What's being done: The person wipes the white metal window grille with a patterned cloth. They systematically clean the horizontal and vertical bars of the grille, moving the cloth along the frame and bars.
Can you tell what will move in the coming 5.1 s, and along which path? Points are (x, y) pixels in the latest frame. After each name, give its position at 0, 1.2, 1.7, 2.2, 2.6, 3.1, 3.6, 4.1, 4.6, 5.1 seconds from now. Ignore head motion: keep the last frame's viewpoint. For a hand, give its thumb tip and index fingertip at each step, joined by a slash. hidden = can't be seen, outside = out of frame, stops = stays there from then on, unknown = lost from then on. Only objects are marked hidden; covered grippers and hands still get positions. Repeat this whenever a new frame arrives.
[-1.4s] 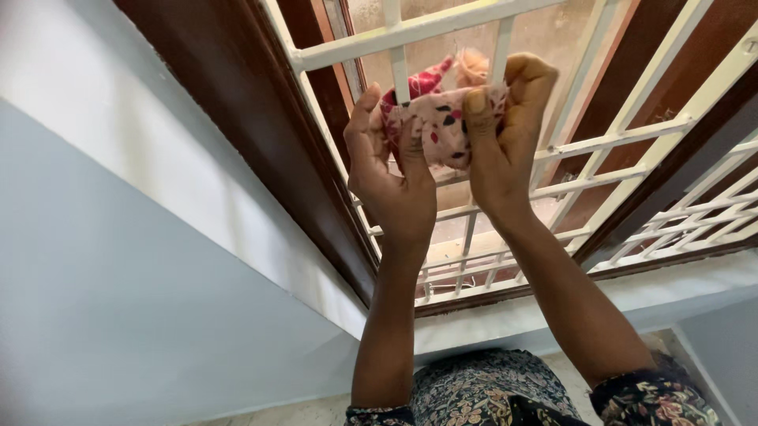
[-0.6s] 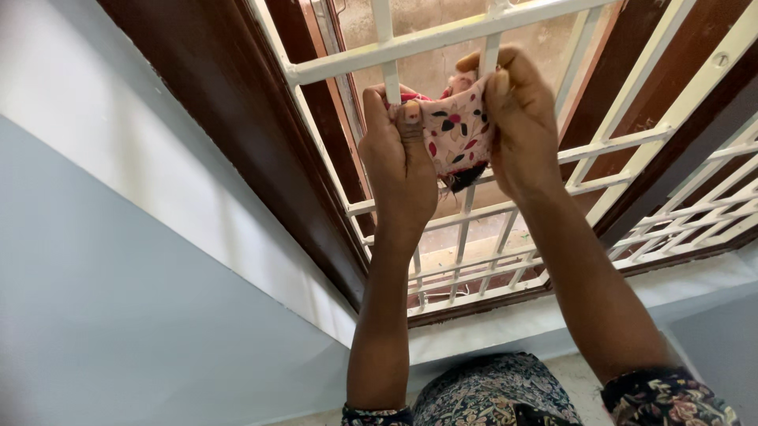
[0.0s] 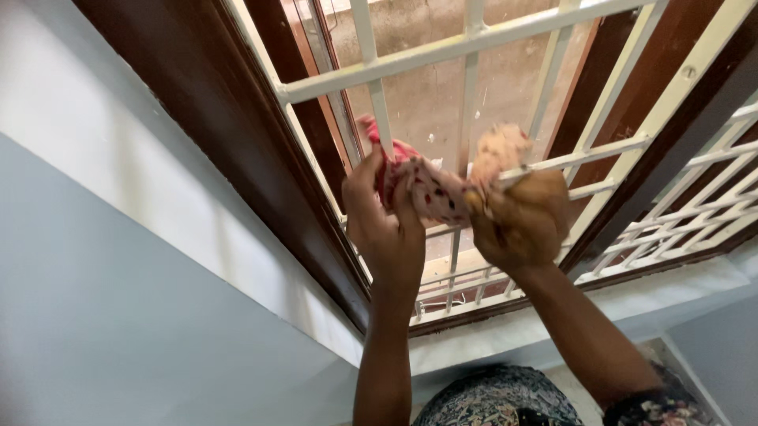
pink patterned cloth: (439, 189) (410, 214) (456, 211) (513, 228) (479, 238) (365, 267) (431, 254) (562, 211) (458, 252) (380, 276)
left hand: (397, 181)/(382, 167) (411, 220)/(412, 217) (447, 216)/(449, 215) (503, 249)/(503, 234) (456, 265)/(460, 248) (349, 287)/(350, 279) (427, 268)/(426, 269) (559, 234)/(561, 220) (448, 271)/(447, 258) (374, 287)/(373, 285)
right hand: (470, 194)/(486, 199) (428, 207)/(418, 206) (475, 214)/(472, 213) (529, 231)/(535, 224) (502, 237)/(500, 236) (388, 265)/(388, 263) (452, 256)/(453, 253) (586, 222)/(580, 219) (487, 250)/(483, 245) (396, 286)/(394, 280)

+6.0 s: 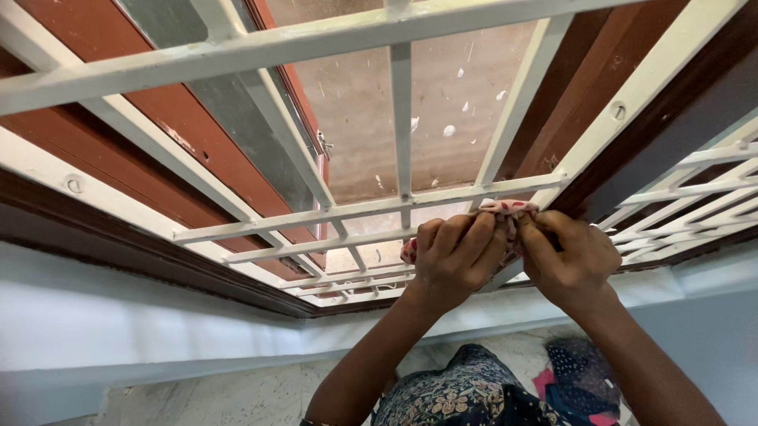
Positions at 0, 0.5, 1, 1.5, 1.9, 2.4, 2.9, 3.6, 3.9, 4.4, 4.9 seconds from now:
pink patterned cloth: (506, 215) (400, 239) (271, 263) (343, 293) (389, 277) (455, 264) (443, 267) (323, 291) (334, 302) (406, 293) (514, 261)
left hand: (495, 237)/(498, 226) (383, 249)/(381, 246) (272, 282)/(264, 274) (332, 292)/(325, 288) (372, 279)/(373, 281) (448, 273)/(446, 267) (426, 276)/(427, 271) (307, 306)/(306, 295) (317, 310)/(321, 296) (392, 298)/(397, 288) (489, 285)/(501, 271)
right hand: (519, 224)/(522, 222) (423, 238)/(427, 235) (295, 273)/(297, 268) (367, 294)/(362, 283) (412, 284)/(410, 277) (477, 277)/(470, 264) (452, 268)/(451, 268) (336, 296)/(334, 291) (355, 305)/(349, 294) (423, 293)/(419, 287) (539, 270)/(537, 267)

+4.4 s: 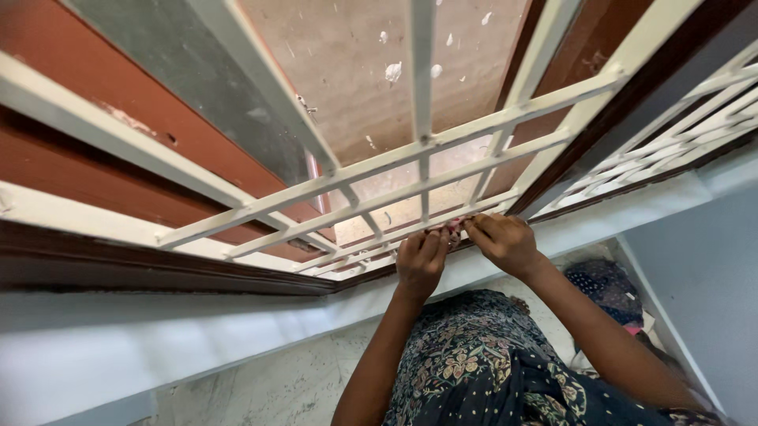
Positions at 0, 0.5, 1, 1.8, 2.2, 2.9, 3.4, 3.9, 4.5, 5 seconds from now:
pink patterned cloth: (455, 231) (572, 168) (664, 131) (703, 112) (611, 156) (634, 155) (733, 117) (651, 164) (591, 206) (580, 200)
left hand: (441, 239)/(444, 227) (548, 201)/(560, 182) (630, 155)/(643, 136) (657, 142)/(669, 127) (581, 188)/(586, 171) (599, 179)/(607, 165) (691, 141)/(704, 125) (601, 196)/(599, 189) (563, 188)/(559, 182) (559, 182)/(554, 179)
right hand: (473, 226)/(468, 221) (600, 172)/(599, 168) (705, 123)/(703, 116) (709, 110)/(717, 103) (615, 170)/(616, 161) (669, 148)/(662, 141) outside (685, 154)/(686, 145) (603, 185)/(604, 169) (596, 208)/(598, 202)

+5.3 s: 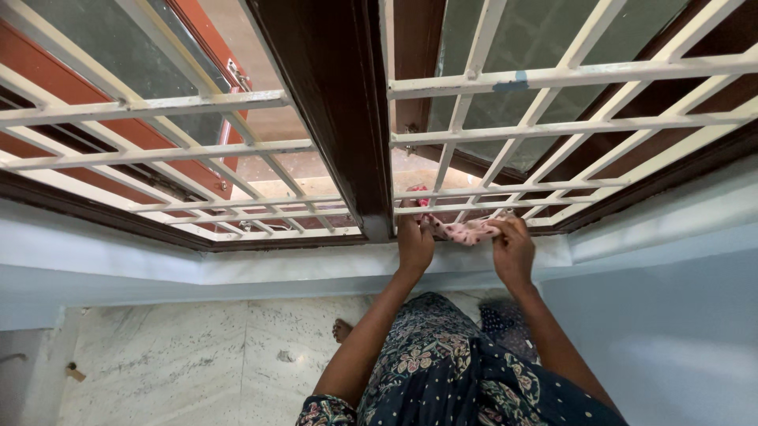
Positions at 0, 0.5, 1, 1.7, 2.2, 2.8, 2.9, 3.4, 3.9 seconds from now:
pink patterned cloth: (458, 231) (451, 222) (451, 224) (450, 221) (449, 220) (475, 243) (483, 235) (482, 223) (479, 224)
left hand: (425, 218)/(412, 193) (438, 216)/(439, 205) (435, 213)/(439, 205) (434, 212)/(436, 204) (430, 213)/(432, 202) (444, 235)/(438, 236) (458, 234)/(449, 231) (467, 215)/(468, 203) (462, 218)/(467, 217)
right hand: (498, 233)/(490, 222) (468, 209)/(463, 206) (466, 212)/(462, 216) (471, 209)/(464, 206) (470, 210)/(462, 208) (509, 253)/(506, 242) (518, 245)/(517, 235) (505, 209)/(499, 209) (494, 215)/(488, 214)

